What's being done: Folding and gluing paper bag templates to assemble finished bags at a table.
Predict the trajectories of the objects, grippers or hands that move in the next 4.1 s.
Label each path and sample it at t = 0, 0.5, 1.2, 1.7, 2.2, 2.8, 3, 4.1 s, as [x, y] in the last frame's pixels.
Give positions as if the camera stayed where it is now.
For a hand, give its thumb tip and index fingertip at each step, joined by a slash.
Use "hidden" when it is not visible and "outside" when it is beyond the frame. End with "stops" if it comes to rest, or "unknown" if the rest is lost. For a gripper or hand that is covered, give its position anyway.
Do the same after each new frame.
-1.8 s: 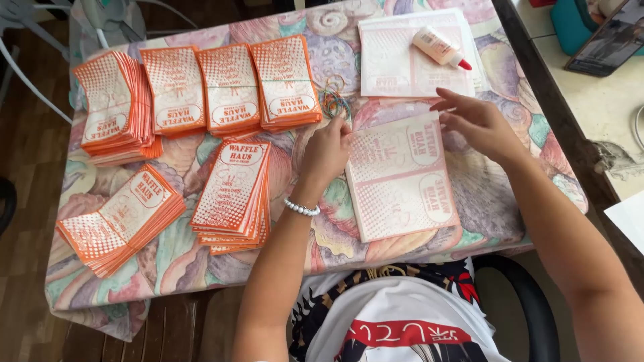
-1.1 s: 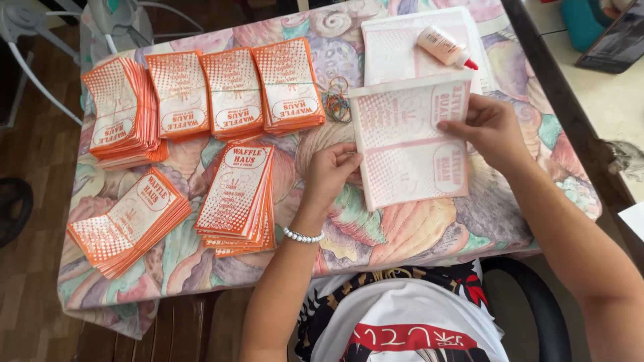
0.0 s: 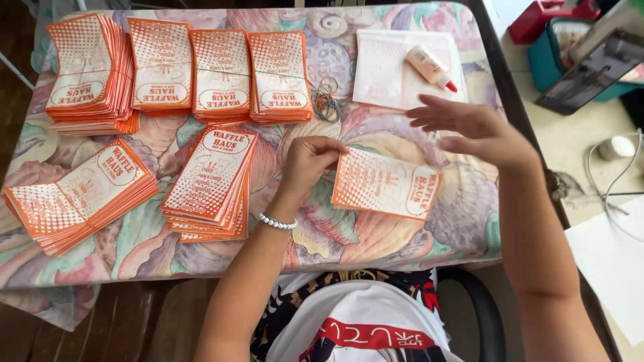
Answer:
orange and white Waffle Haus paper bag template: [385, 185] [372, 157] [364, 181] [365, 184] [376, 211] [374, 170] [375, 170] [367, 168]
left hand: [342, 151]/[348, 149] [324, 157]/[318, 135] [335, 152]/[308, 108] [339, 168]/[336, 149] [344, 166]/[344, 163] [319, 175]/[317, 173] [332, 173]/[338, 158] [334, 188]/[340, 162]
right hand: [440, 145]/[420, 98] [364, 147]/[368, 92] [383, 147]/[389, 133] [399, 153]/[398, 138] [402, 152]/[400, 154] [347, 187]/[352, 188] [351, 188]/[356, 191] [360, 160]/[354, 148]

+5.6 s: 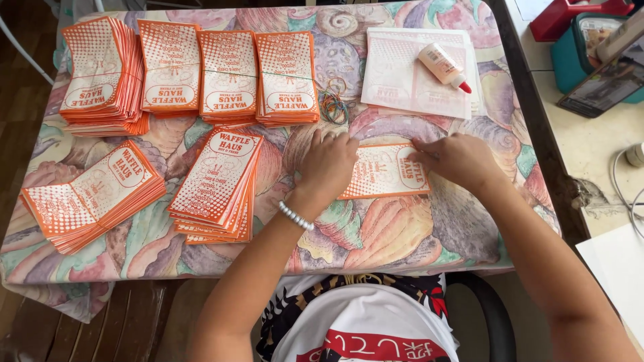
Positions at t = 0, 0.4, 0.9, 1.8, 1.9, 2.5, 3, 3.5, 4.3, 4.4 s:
orange and white Waffle Haus paper bag template: [383, 170] [337, 163] [218, 170] [210, 169] stops
thin stack of pale unfolded bag templates: hidden hidden hidden [407, 88] [405, 85] [408, 80] [408, 82] [410, 80] [403, 111] [405, 111]
small glue bottle with red cap: [442, 66] [442, 66] [442, 66] [442, 66] [442, 66] [442, 66] [442, 66] [442, 66] [422, 114] [425, 112]
left hand: [354, 159]/[354, 149] [302, 162]/[303, 160] [207, 162]/[195, 140] [395, 101]/[394, 104] [396, 97]/[394, 101] [390, 96]/[397, 80] [387, 96]/[391, 97] [410, 102]/[392, 76] [384, 84]/[370, 85] [381, 86]/[371, 87]
right hand: [413, 156]/[418, 148] [418, 116]/[420, 97] [404, 109]/[398, 107] [413, 97]/[407, 93] [401, 106]/[400, 93] [417, 85]/[418, 87] [404, 99]/[410, 94] [411, 94]/[413, 94] [414, 122]/[431, 75] [416, 125]/[429, 85]

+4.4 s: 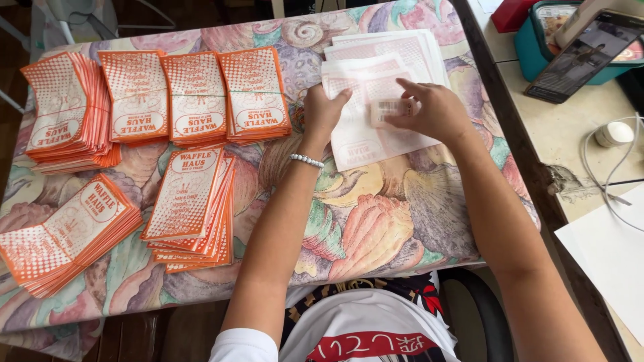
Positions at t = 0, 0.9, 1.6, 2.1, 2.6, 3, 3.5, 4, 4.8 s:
thin stack of pale unfolded bag templates: [378, 112] [356, 123] [360, 123] [358, 123] [358, 121] stops
small glue bottle with red cap: [396, 112] hidden [408, 69] stops
left hand: [351, 89]/[343, 91] [316, 111]/[318, 107] [305, 116]/[307, 117] [292, 116]/[299, 111] [292, 121]/[303, 120] [288, 123]/[299, 118] [289, 123]/[300, 118] [282, 122]/[295, 120] [283, 124]/[298, 125]
right hand: [389, 125]/[397, 84] [403, 99]/[413, 34] [387, 116]/[415, 78] [385, 128]/[418, 84] [382, 131]/[406, 103] [387, 121]/[401, 113] [394, 118]/[397, 110] stops

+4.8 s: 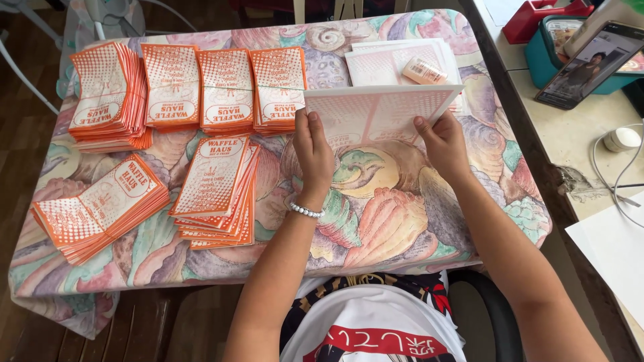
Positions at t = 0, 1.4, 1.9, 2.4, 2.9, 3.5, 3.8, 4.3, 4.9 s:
thin stack of pale unfolded bag templates: [377, 116] [380, 212] stops
left hand: [309, 118]/[322, 120] [327, 176]/[332, 166] [321, 179]/[329, 176] [321, 186]/[328, 190] [322, 188]/[323, 195] [324, 189]/[326, 187] [322, 190]/[325, 188] [319, 193]/[319, 195] [343, 202]/[346, 175]
right hand: [415, 118]/[418, 111] [362, 169]/[359, 165] [362, 171]/[358, 167] [372, 175]/[376, 181] [369, 181]/[359, 178] [367, 181]/[353, 178] [368, 181]/[352, 178] [368, 181]/[355, 178] [385, 172]/[384, 173]

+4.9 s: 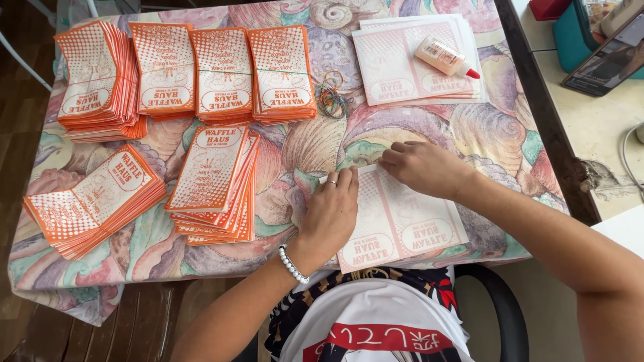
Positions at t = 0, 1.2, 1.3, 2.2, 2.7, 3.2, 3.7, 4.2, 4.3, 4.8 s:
left hand: [349, 197]/[352, 169] [360, 189]/[375, 163] [360, 190]/[375, 164] [381, 187]/[393, 161] [380, 186]/[397, 158] [381, 185]/[395, 160] [382, 184]/[393, 163] [387, 173]/[391, 166] [393, 159]/[394, 155] [388, 163]/[387, 162]
right hand: [394, 165]/[394, 166] [418, 164]/[420, 166] [418, 164]/[420, 166] [426, 162]/[432, 168] [420, 163]/[426, 165] [421, 164]/[419, 163] [450, 156]/[442, 153] [445, 161]/[430, 152] [445, 158]/[427, 154] [451, 130]/[445, 112]

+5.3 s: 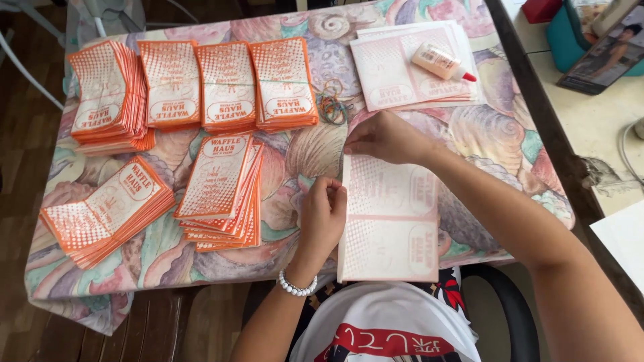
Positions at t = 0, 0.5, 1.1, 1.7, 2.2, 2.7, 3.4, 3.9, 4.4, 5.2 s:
left hand: [342, 189]/[340, 189] [336, 196]/[331, 172] [338, 196]/[325, 169] [339, 195]/[324, 169] [338, 195]/[323, 168] [339, 195]/[324, 168] [337, 186]/[350, 162] [344, 186]/[353, 164] [351, 186]/[361, 166] [358, 189]/[375, 161]
right hand: [345, 150]/[340, 143] [328, 165]/[329, 161] [335, 167]/[333, 164] [337, 173]/[337, 174] [347, 169]/[351, 171] [348, 170]/[351, 169] [365, 168]/[364, 168] [394, 167]/[395, 167] [397, 165]/[398, 166] [415, 172]/[418, 176]

